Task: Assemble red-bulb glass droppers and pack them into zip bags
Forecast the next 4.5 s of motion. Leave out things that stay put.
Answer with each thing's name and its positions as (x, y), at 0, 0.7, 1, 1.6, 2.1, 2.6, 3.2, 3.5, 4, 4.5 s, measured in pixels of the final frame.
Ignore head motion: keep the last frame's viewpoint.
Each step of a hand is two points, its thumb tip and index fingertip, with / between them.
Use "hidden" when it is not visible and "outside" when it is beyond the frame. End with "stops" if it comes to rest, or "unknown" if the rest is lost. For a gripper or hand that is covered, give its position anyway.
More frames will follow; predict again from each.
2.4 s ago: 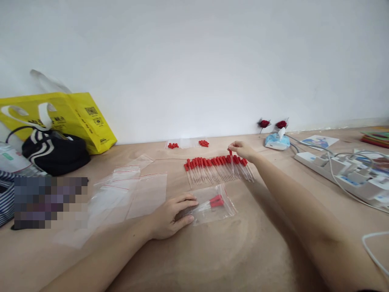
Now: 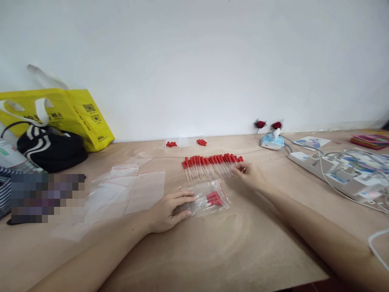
red-bulb glass dropper: (244, 165) (246, 167) (250, 158) (234, 175) (215, 189) (206, 193) (204, 193) hidden hidden hidden
red-bulb glass dropper: hidden hidden (244, 166) (244, 166) (244, 166) (244, 166) (245, 167) (248, 168) (236, 173) (218, 185)
left hand: (189, 214)/(198, 201) (189, 214)/(197, 201) (189, 214)/(197, 201) (188, 212)/(197, 195) (189, 212)/(196, 192) (188, 212)/(196, 192) (189, 212)/(197, 198) stops
right hand: (231, 169)/(234, 174) (237, 157)/(243, 157) (246, 150)/(247, 152) (237, 170)/(241, 166) (218, 186)/(220, 185) (215, 186)/(219, 189) (246, 162)/(253, 159) (245, 165)/(246, 161) (234, 171)/(243, 165) (227, 176)/(232, 176)

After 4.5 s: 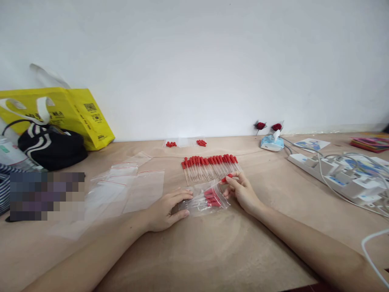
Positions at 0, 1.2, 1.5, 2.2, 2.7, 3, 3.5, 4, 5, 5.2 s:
clear zip bag: (204, 199) (203, 200) (204, 198) (198, 231) (166, 190) (162, 171) stops
clear zip bag: (145, 191) (145, 191) (145, 191) (145, 191) (145, 191) (145, 191) (147, 189) (107, 219) (189, 211) (193, 208)
red-bulb glass dropper: (217, 185) (204, 195) hidden hidden hidden hidden hidden hidden hidden hidden
left hand: (187, 213)/(195, 200) (187, 212)/(196, 199) (188, 212)/(196, 198) (201, 194)/(199, 191) (162, 169)/(160, 171) (160, 151)/(160, 151) (150, 171)/(145, 170) (134, 177)/(127, 178) (193, 227)/(196, 192) (196, 223)/(199, 192)
right hand: (226, 176)/(231, 177) (212, 186)/(220, 190) (218, 185)/(221, 188) (206, 200)/(209, 202) (213, 195)/(213, 197) (214, 196)/(214, 198) (214, 197)/(215, 199) (214, 197)/(215, 199) (204, 214)/(206, 206) (210, 223)/(206, 217)

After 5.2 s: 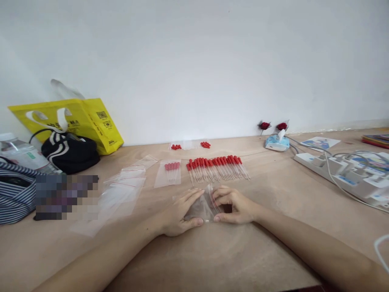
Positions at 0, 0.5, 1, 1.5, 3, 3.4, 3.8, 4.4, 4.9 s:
clear zip bag: (198, 206) (202, 204) (203, 203) (204, 204) (205, 201) stops
red-bulb glass dropper: hidden hidden (207, 167) (214, 161) (208, 200) stops
red-bulb glass dropper: hidden hidden hidden hidden hidden (210, 169) (211, 165) (231, 178) (211, 195)
left hand: (202, 222)/(204, 192) (193, 216)/(196, 195) (193, 216)/(197, 199) (192, 216)/(197, 198) (188, 213)/(199, 198) (187, 208)/(196, 200) (188, 216)/(196, 200) (189, 215)/(195, 199) (190, 216)/(196, 196)
right hand: (215, 222)/(212, 216) (218, 194)/(222, 202) (201, 158)/(203, 157) (217, 146)/(216, 153) (220, 194)/(220, 197) (206, 160)/(208, 158) (207, 154)/(209, 156) (239, 166)/(241, 172) (221, 193)/(221, 191)

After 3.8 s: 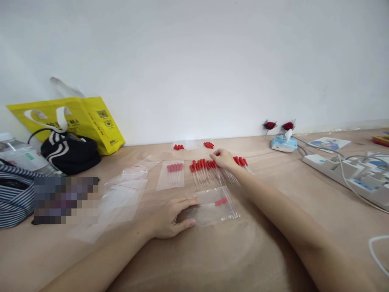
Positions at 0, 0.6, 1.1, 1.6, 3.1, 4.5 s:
red-bulb glass dropper: (216, 166) (238, 181) (217, 199) (212, 203) (211, 203) hidden
right hand: (211, 155)/(213, 157) (246, 169)/(248, 174) (228, 197)/(227, 195) (228, 206)/(223, 203) unknown

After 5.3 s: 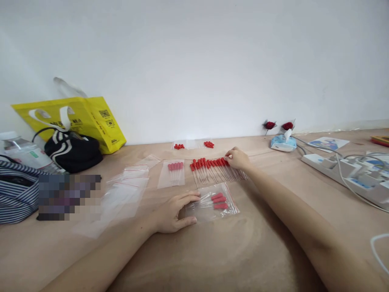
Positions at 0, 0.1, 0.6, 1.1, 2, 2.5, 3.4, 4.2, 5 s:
red-bulb glass dropper: (233, 167) (233, 165) (240, 179) (217, 190) (210, 198) hidden hidden hidden hidden
red-bulb glass dropper: hidden hidden hidden hidden (240, 166) (236, 163) (222, 187) (208, 193) hidden
right hand: (226, 158)/(226, 158) (229, 154)/(229, 154) (247, 166)/(250, 169) (225, 186)/(228, 185) (235, 160)/(234, 160) (230, 153)/(231, 153) (230, 181)/(233, 181) (220, 188)/(215, 189) (223, 198)/(228, 205)

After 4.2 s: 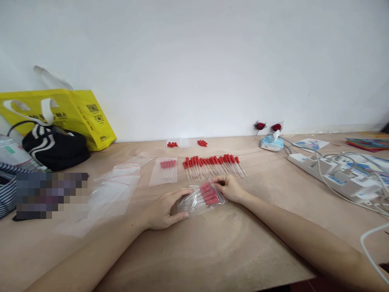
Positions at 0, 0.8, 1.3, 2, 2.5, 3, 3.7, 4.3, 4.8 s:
clear zip bag: (201, 200) (199, 199) (195, 205) (158, 175) stops
clear zip bag: hidden hidden hidden hidden (103, 211) (138, 206) (189, 199) (191, 202) (195, 199)
left hand: (187, 214)/(194, 193) (189, 215)/(194, 195) (195, 191)/(193, 182) (162, 162)/(157, 160) (136, 173)/(130, 167) unknown
right hand: (211, 185)/(206, 187) (214, 195)/(219, 201) (212, 194)/(210, 200) (214, 189)/(212, 187) (214, 190)/(211, 187) (214, 192)/(211, 190) (215, 194)/(211, 197) (212, 206)/(207, 209) (216, 220)/(204, 208)

